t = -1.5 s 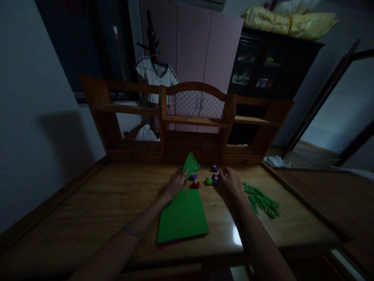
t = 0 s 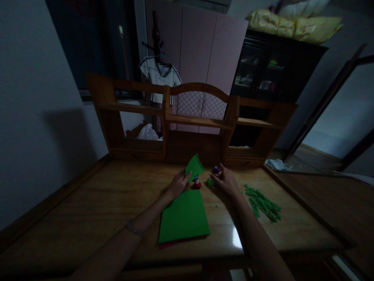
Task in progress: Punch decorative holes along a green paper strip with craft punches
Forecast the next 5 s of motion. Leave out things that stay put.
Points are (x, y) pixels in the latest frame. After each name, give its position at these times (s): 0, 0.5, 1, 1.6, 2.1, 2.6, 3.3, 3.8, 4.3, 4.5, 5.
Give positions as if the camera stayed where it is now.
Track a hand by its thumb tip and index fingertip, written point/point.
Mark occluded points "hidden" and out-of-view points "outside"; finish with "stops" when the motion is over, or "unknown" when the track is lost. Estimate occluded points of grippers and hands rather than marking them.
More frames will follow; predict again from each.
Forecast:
green paper strip with punched holes: (194, 167) (196, 171) (196, 171) (196, 171) (191, 167) (179, 160) (178, 160) (179, 160) (180, 160) (174, 162) (184, 166)
purple craft punch: (217, 182) (217, 182) (217, 182) (217, 182) (217, 182) (217, 182) (217, 182) (217, 182) (216, 182) (216, 181) (217, 165)
left hand: (192, 173)/(195, 172) (194, 175)/(197, 178) (195, 176)/(197, 178) (195, 176)/(196, 184) (190, 172)/(190, 180) (179, 164)/(183, 176) (178, 164)/(182, 175) (178, 165)/(182, 174) (181, 166)/(182, 175) (179, 165)/(179, 172) (191, 172)/(188, 180)

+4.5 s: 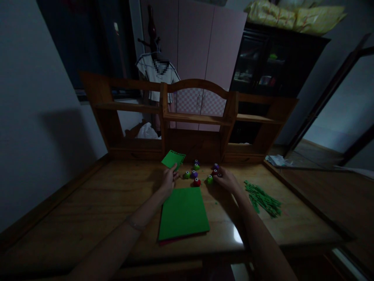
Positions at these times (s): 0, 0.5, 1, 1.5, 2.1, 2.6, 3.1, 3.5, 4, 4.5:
green paper strip with punched holes: (174, 160) (183, 164) (181, 162) (184, 162) (185, 162) (186, 161) (187, 162) (189, 163) stops
purple craft punch: (216, 178) (216, 163) (200, 165) (197, 168) (196, 169) (194, 169) stops
left hand: (178, 164)/(178, 170) (190, 170)/(188, 178) (189, 168)/(189, 178) (190, 170)/(188, 181) (190, 170)/(187, 181) (188, 170)/(187, 181) (189, 169)/(189, 177) (191, 171)/(192, 175) stops
right hand: (216, 175)/(216, 172) (220, 162)/(219, 159) (199, 169)/(200, 165) (198, 173)/(197, 167) (197, 174)/(196, 167) (195, 174)/(195, 168) stops

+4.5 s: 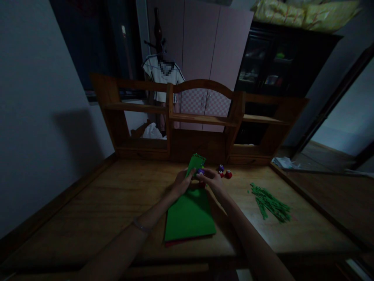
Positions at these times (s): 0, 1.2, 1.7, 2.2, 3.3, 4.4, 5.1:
right hand: (200, 175)/(199, 170) (200, 177)/(199, 176) stops

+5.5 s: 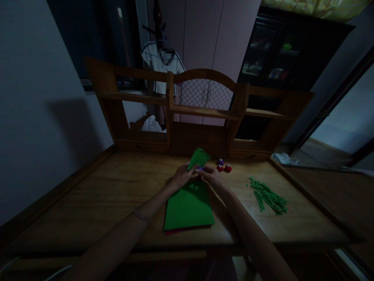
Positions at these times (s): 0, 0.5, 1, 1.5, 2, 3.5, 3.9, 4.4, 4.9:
green paper strip with punched holes: (199, 158) (199, 160) (199, 160) (199, 159) (194, 157) stops
right hand: (199, 171)/(197, 170) (199, 170)/(198, 172) (199, 171)/(198, 172) (199, 170)/(198, 174) (203, 165)/(201, 171) (201, 166)/(200, 169) (201, 167)/(201, 169) (208, 163)/(208, 166) (209, 162)/(209, 166)

